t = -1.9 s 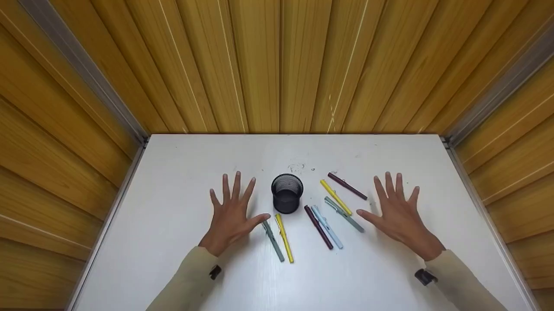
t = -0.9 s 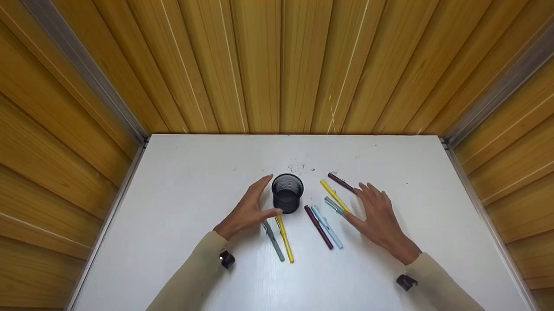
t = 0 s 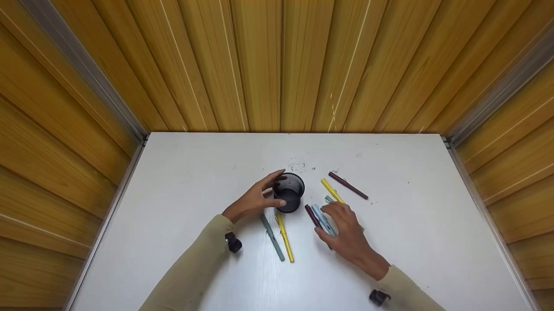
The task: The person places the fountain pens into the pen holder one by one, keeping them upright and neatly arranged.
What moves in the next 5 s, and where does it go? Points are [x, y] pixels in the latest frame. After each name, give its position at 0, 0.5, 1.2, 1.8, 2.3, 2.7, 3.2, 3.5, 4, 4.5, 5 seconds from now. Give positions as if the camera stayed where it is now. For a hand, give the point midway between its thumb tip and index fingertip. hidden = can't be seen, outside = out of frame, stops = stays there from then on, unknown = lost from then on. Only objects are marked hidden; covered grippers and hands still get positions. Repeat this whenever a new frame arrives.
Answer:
yellow fountain pen: [286, 238] [286, 238] [286, 238] [286, 238] [285, 237] [286, 233] [292, 238] [302, 238] [315, 225] [317, 195] [316, 177]
right hand: [323, 223] [301, 233] [289, 238] [287, 237] [286, 234] [288, 233] [293, 240] [303, 242] [316, 230] [320, 200] [318, 178]

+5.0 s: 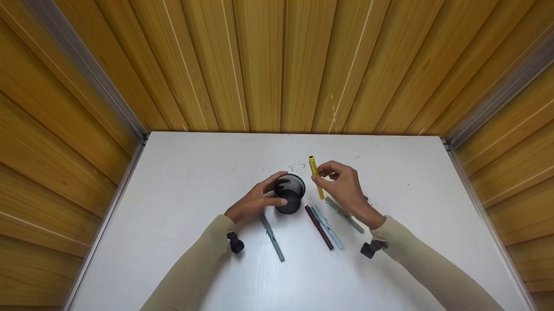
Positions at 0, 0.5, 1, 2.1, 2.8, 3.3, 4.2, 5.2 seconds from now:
yellow fountain pen: [317, 178] [310, 167] [298, 179] [288, 191] stops
right hand: [318, 179] [312, 168] [299, 181] [301, 201] [295, 226] [286, 239] [276, 241] [274, 242]

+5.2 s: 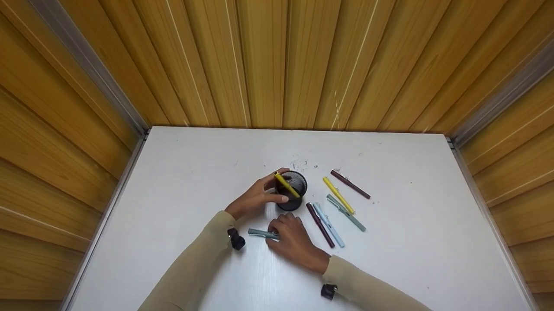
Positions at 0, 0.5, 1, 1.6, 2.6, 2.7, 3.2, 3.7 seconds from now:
gray-green fountain pen: [271, 236] [278, 241] [290, 236] [309, 202] [301, 175] [299, 175] [295, 180] [294, 183]
right hand: [275, 239] [280, 245] [291, 239] [312, 208] [303, 177] [301, 177] [299, 182] [298, 185]

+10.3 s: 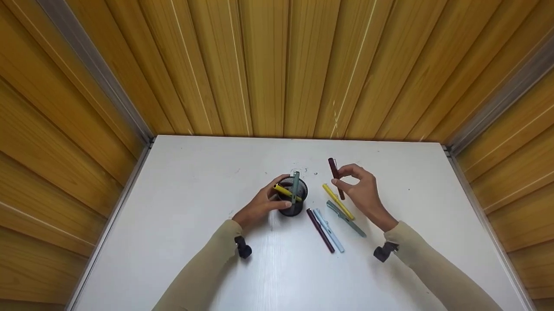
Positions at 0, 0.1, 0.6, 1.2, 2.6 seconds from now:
maroon fountain pen: [337, 179] [335, 178] [323, 177] [310, 174] [297, 187]
right hand: [339, 180] [337, 179] [325, 179] [312, 175] [299, 191]

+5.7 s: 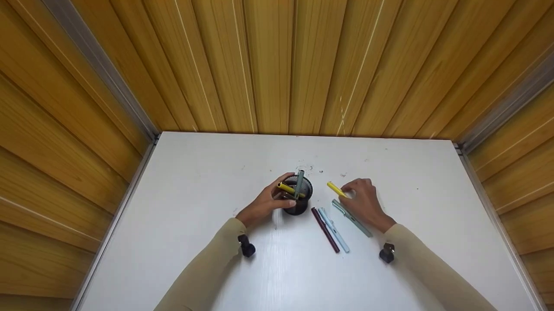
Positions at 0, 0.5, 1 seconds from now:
yellow fountain pen: [343, 195] [346, 192] [351, 185]
right hand: [345, 196] [346, 192] [353, 187]

